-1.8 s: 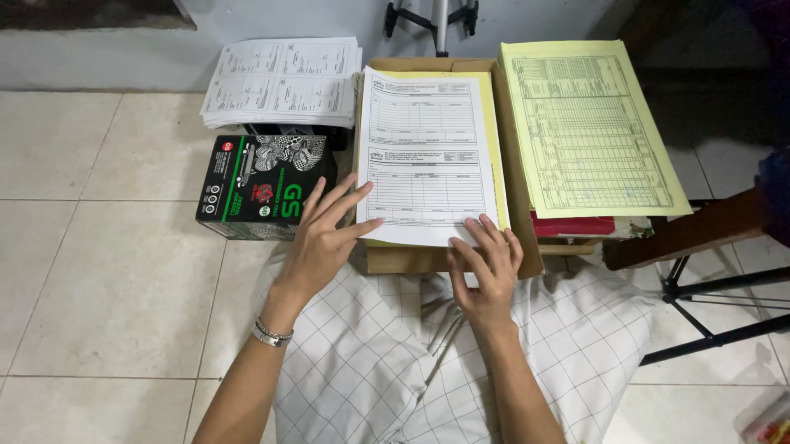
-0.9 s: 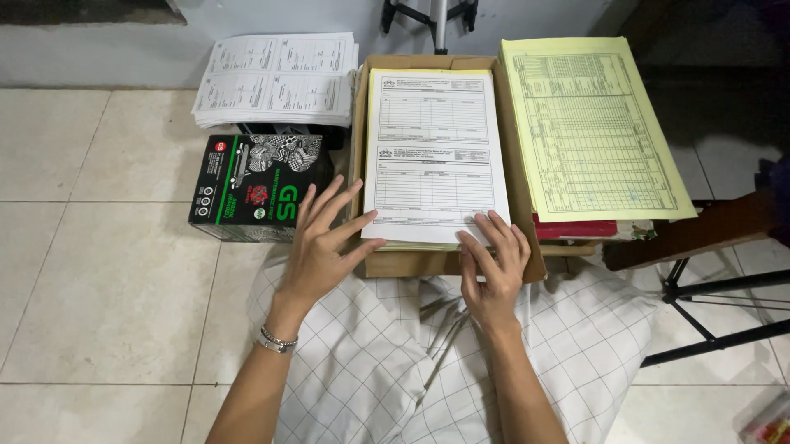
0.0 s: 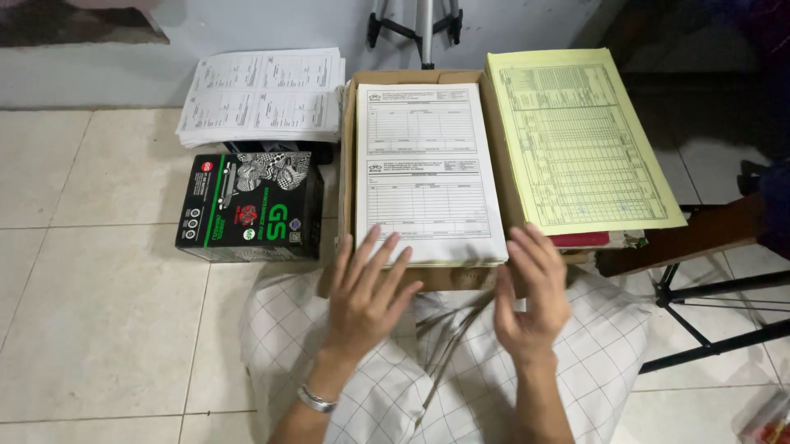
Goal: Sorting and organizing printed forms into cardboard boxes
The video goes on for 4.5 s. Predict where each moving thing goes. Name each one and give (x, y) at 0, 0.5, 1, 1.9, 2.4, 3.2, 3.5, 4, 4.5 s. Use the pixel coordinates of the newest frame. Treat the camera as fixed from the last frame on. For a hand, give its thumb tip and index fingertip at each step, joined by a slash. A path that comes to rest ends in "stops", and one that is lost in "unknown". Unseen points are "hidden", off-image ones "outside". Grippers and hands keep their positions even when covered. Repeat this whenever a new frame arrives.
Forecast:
yellow form with dense grid: (578, 138) (578, 138) (573, 133) (575, 137) (574, 137) (419, 163) (417, 171) (423, 173) (426, 172)
left hand: (424, 279)/(413, 248) (446, 285)/(446, 263) (435, 282)/(448, 261) (438, 284)/(446, 262) (437, 286)/(444, 265) (439, 290)/(440, 279) (436, 292)/(431, 273) (434, 289)/(421, 263) (421, 285)/(394, 261)
right hand: (500, 260)/(505, 241) (581, 241)/(589, 214) (609, 213)/(598, 204) (580, 219)/(604, 217) (619, 208)/(618, 190) (432, 238)/(420, 227) (417, 255)/(419, 231) (434, 260)/(440, 236) (464, 255)/(470, 239)

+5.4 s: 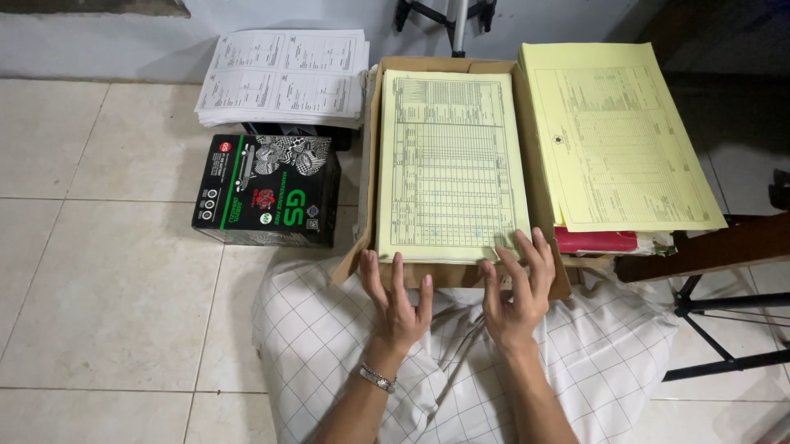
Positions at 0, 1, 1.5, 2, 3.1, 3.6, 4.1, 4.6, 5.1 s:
white form with four panels: (284, 72) (284, 72) (289, 64) (287, 69) (292, 69) (290, 73) (288, 4) (472, 181) (455, 185)
left hand: (430, 276)/(401, 251) (340, 121)/(349, 96) (336, 94)/(344, 86) (331, 88)/(335, 69) (342, 88)/(337, 89) (329, 89)/(329, 80) (293, 56)/(303, 38) (390, 236)/(417, 233) (413, 281)/(403, 250)
right hand: (485, 258)/(498, 245) (450, 268)/(450, 256) (454, 276)/(454, 261) (452, 274)/(451, 260) (455, 278)/(452, 261) (451, 280)/(449, 262) (452, 277)/(452, 257) (520, 270)/(551, 261) (488, 271)/(489, 261)

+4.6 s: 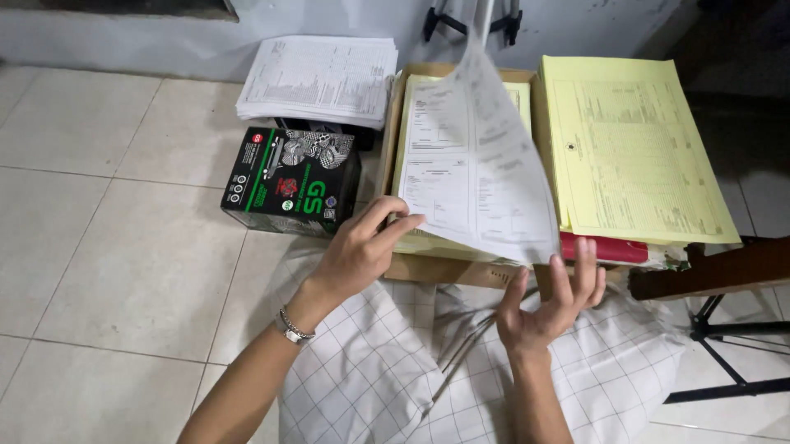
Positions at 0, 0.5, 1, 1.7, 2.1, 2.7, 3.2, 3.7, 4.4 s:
yellow form with emblem: (633, 148) (633, 148) (633, 148) (633, 148) (633, 147) (640, 145) (556, 148) (472, 162) (468, 170)
left hand: (398, 221)/(424, 219) (418, 266)/(410, 236) (409, 255)/(403, 233) (478, 294)/(471, 259) (471, 288)/(473, 261) (465, 286)/(471, 262) (461, 284)/(476, 264) (459, 284)/(472, 266) (467, 288)/(469, 263)
right hand: (522, 264)/(552, 255) (491, 262)/(492, 252) (489, 262)/(487, 250) (648, 252)/(665, 211) (672, 228)/(655, 224) (669, 234)/(672, 222) (582, 204)/(566, 193) (464, 237)/(455, 230) (542, 250)/(543, 229)

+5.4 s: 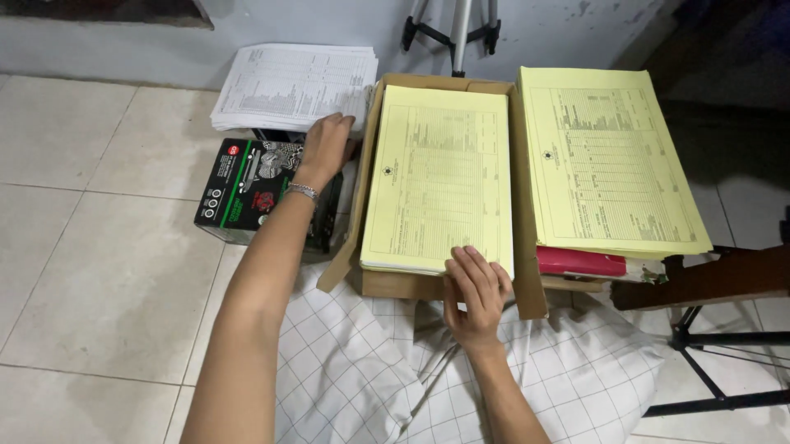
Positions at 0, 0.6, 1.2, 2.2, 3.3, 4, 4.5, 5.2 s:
white checklist form: (298, 84) (298, 88) (290, 90) (443, 190) (448, 181) (445, 191) stops
left hand: (343, 133)/(352, 118) (341, 123)/(348, 125) (309, 85)/(310, 85) (389, 269)/(393, 249) (387, 267)/(386, 250) (471, 313)/(466, 286) (459, 307)/(468, 298) (449, 296)/(454, 281)
right hand: (446, 271)/(447, 259) (448, 275)/(449, 262) (450, 276)/(449, 264) (466, 294)/(484, 284) (469, 274)/(467, 269) (656, 255)/(694, 218) (590, 217)/(608, 186) (621, 266)/(610, 235)

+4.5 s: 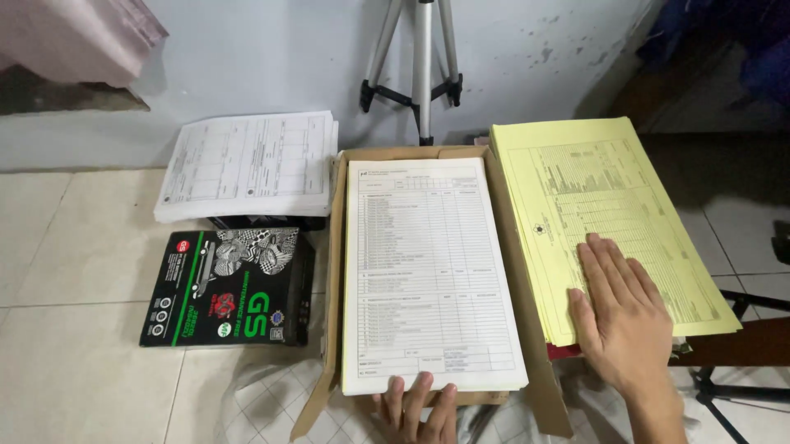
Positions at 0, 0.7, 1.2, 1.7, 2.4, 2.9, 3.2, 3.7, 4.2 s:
yellow form with emblem: (605, 224) (605, 224) (568, 238) (568, 226) (469, 257) (398, 271) (401, 271) (408, 271) (411, 264)
left hand: (448, 392)/(456, 390) (435, 382)/(437, 373) (432, 380)/(439, 368) (433, 379)/(440, 368) (431, 387)/(443, 371) (435, 392)/(444, 372) (435, 395)/(443, 383) (447, 391)/(447, 376) (427, 388)/(419, 369)
right hand: (575, 288)/(587, 248) (619, 340)/(600, 307) (621, 317)/(610, 312) (627, 323)/(625, 304) (507, 323)/(476, 312) (424, 350)/(402, 338) (413, 365)/(400, 342) (400, 380)/(404, 345) (439, 388)/(428, 350)

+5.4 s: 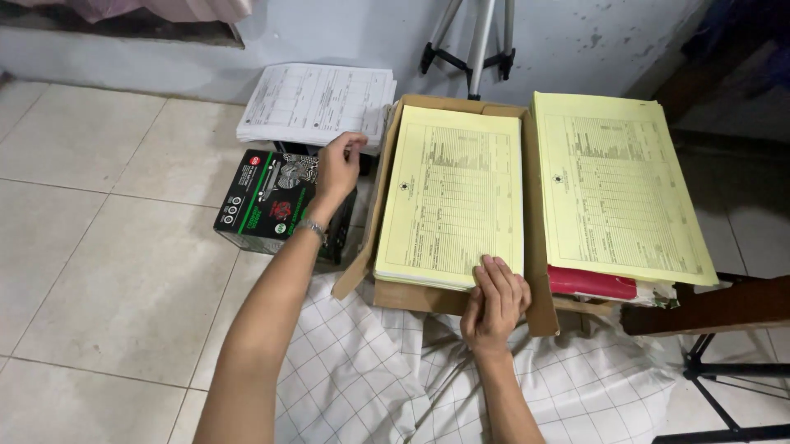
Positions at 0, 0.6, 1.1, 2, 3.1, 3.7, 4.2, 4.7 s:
white form with two receipt sections: (318, 102) (314, 99) (302, 104) (484, 208) (455, 201) (450, 196) (456, 193) (456, 193)
left hand: (359, 145)/(369, 140) (342, 143)/(352, 134) (314, 141)/(318, 131) (407, 271)/(438, 272) (392, 278)/(408, 255) (401, 281)/(408, 250) (458, 316)/(451, 284) (463, 319)/(460, 290)
right hand: (474, 283)/(473, 264) (476, 283)/(475, 265) (478, 285)/(477, 265) (495, 316)/(549, 329) (466, 320)/(462, 293) (473, 310)/(466, 286) (504, 316)/(507, 310) (611, 281)/(613, 252)

